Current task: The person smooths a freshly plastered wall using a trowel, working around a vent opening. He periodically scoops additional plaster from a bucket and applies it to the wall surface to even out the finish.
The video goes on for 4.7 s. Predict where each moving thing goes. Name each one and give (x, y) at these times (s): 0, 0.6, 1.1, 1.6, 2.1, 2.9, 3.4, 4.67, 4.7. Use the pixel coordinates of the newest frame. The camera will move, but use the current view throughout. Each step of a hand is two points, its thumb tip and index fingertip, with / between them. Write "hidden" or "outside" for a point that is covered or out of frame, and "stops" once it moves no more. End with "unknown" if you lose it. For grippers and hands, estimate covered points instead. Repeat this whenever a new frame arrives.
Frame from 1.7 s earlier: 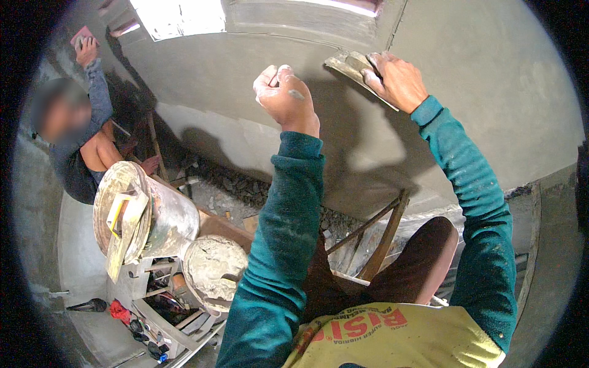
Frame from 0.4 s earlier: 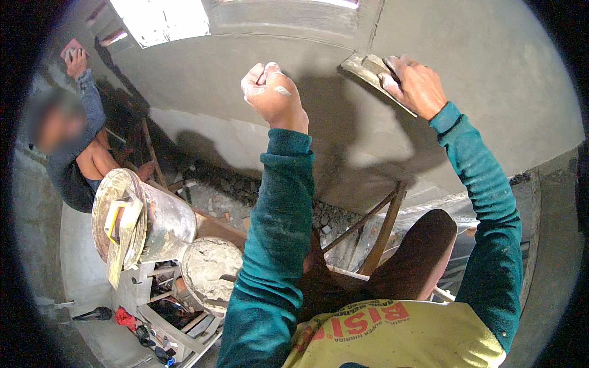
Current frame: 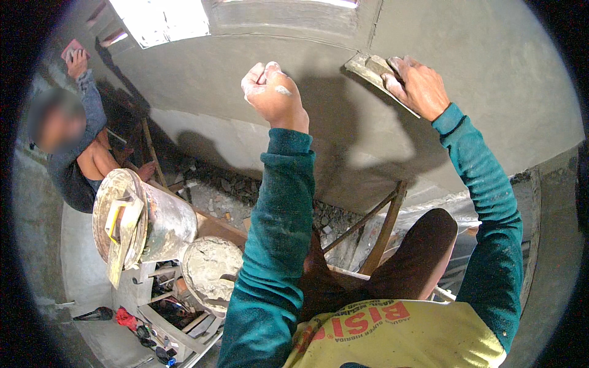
rectangular steel finishing trowel: (381, 81) (436, 70) (404, 55) (399, 52) (389, 49) (424, 39) (397, 52) (377, 100) (374, 99)
right hand: (387, 77)/(392, 63) (442, 80)/(441, 60) (402, 65)/(409, 49) (397, 63)/(405, 48) (386, 62)/(397, 47) (424, 54)/(430, 39) (397, 64)/(404, 50) (381, 106)/(380, 89) (381, 105)/(377, 88)

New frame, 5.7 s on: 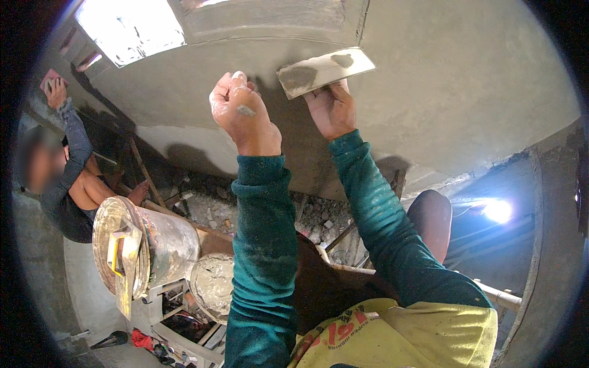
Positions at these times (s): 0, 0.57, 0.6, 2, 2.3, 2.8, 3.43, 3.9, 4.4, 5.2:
rectangular steel finishing trowel: (326, 72) (317, 62) (316, 61) (317, 61) (311, 59) (303, 64) (270, 55) (240, 56) (272, 69) (246, 49)
left hand: (239, 75)/(233, 76) (236, 77)/(232, 77) (237, 76)/(232, 77) (232, 77)/(224, 76) (230, 73)/(225, 76) (229, 75)/(219, 75) (213, 78)/(206, 76) (210, 81)/(202, 78) (231, 69)/(223, 66) (296, 63)/(266, 50)
right hand: (332, 75)/(328, 58) (305, 74)/(313, 53) (304, 73)/(312, 52) (312, 74)/(323, 53) (297, 70)/(311, 51) (283, 79)/(296, 55) (253, 71)/(256, 54) (242, 71)/(239, 61) (278, 78)/(273, 62) (250, 47)/(261, 36)

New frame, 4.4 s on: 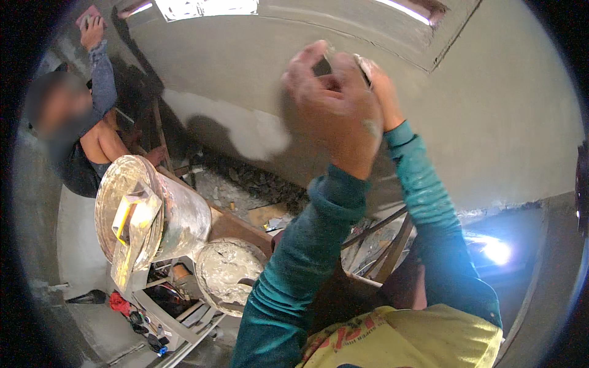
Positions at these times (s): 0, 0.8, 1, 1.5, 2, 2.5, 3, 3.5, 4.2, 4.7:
rectangular steel finishing trowel: (345, 66) (322, 38) (322, 38) (376, 53) (307, 43) (295, 30) (276, 25) (320, 36) (367, 50) (477, 64)
left hand: (336, 55)/(320, 48) (404, 76)/(381, 52) (404, 76)/(382, 53) (414, 76)/(396, 56) (403, 70)/(381, 47) (382, 61)/(358, 41) (384, 60)/(359, 41) (387, 63)/(364, 44) (402, 73)/(384, 51) (411, 76)/(395, 60)
right hand: (350, 77)/(347, 60) (328, 37)/(339, 30) (329, 34)/(340, 29) (395, 70)/(395, 55) (315, 41)/(324, 32) (301, 29)/(312, 23) (282, 22)/(291, 15) (330, 36)/(337, 30) (389, 63)/(388, 51) (485, 55)/(483, 45)

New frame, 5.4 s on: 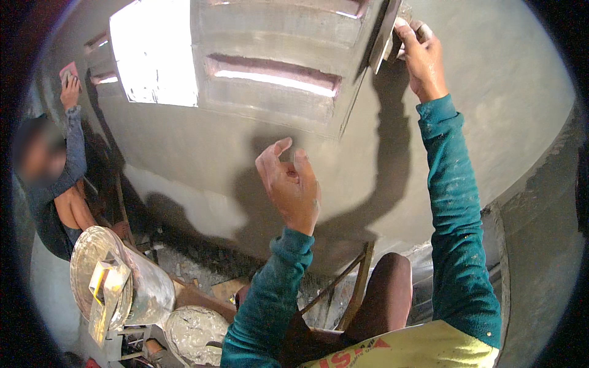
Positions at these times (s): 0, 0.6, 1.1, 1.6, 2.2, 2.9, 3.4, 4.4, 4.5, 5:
rectangular steel finishing trowel: (386, 33) (349, 131) (380, 211) (425, 229) (402, 238) (405, 237) (419, 231) (415, 289) (411, 299) (430, 357)
small bucket of plaster: (196, 337) (196, 337) (196, 337) (196, 337) (196, 337) (192, 340) (197, 343) (193, 304) (205, 288) (365, 293)
wooden-handled pointed trowel: (220, 351) (220, 351) (220, 351) (220, 351) (220, 351) (205, 362) outside (219, 332) (235, 323) (387, 317)
left hand: (300, 150)/(286, 141) (296, 151)/(284, 143) (297, 152)/(292, 148) (354, 269)/(346, 253) outside/(197, 363) (157, 330)/(142, 322) (142, 327)/(143, 322) (157, 271)/(157, 271) (178, 256)/(176, 257) (394, 280)/(383, 293)
right hand: (398, 22)/(395, 21) (349, 134)/(357, 127) (386, 220)/(380, 205) (436, 233)/(422, 223) (404, 254)/(399, 242) (413, 255)/(414, 235) (422, 254)/(430, 227) (418, 293)/(415, 290) (415, 301)/(412, 298) (433, 360)/(432, 357)

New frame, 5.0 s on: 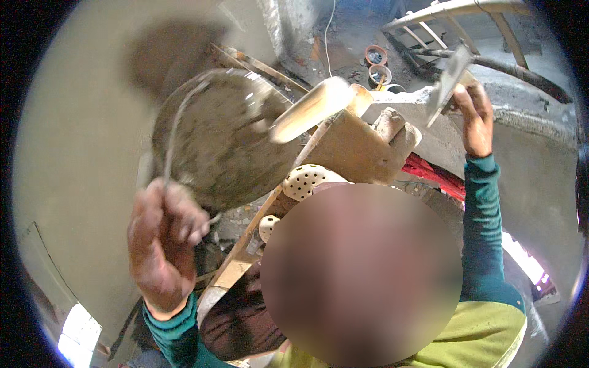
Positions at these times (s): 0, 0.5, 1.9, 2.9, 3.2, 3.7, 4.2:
rectangular steel finishing trowel: (449, 85) (541, 163) (162, 140) (115, 164) (112, 181) (118, 186) (109, 234)
small bucket of plaster: (225, 140) (400, 134) (406, 169) stops
long yellow-handled float: outside outside outside outside outside (214, 367) (203, 352)
wooden-handled pointed trowel: (290, 121) (490, 170) hidden hidden hidden hidden hidden
left hand: (138, 194)/(171, 208) (482, 187)/(469, 182) (167, 344)/(167, 334) outside outside (218, 366)/outside (210, 364)/(199, 365)
right hand: (458, 89)/(452, 81) (544, 176)/(544, 165) (162, 128)/(153, 123) (107, 169)/(106, 151) (106, 188)/(103, 171) (113, 185)/(104, 174) (107, 229)/(96, 229)

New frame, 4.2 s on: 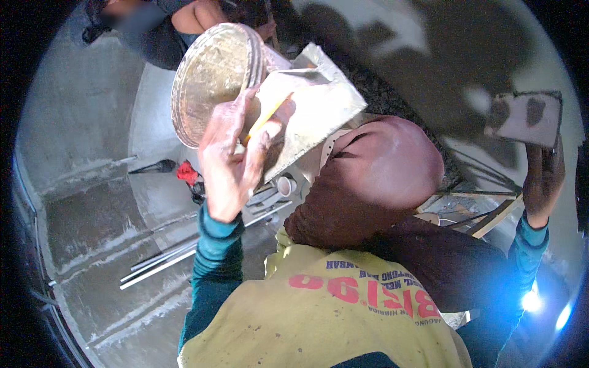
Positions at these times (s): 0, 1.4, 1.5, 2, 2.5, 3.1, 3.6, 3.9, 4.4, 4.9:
rectangular steel finishing trowel: (525, 118) (549, 153) (565, 150) hidden (509, 288) (482, 281) (477, 287) (473, 297) (465, 298) (443, 327)
wooden-handled pointed trowel: hidden hidden hidden outside (402, 344) (395, 346) (382, 311) (337, 299) (374, 317) (410, 336)
left hand: (265, 129)/(250, 91) (337, 113)/(339, 107) (367, 66)/(375, 67) unknown
right hand: (535, 143)/(539, 120) (546, 178)/(556, 161) (565, 170)/(565, 159) unknown

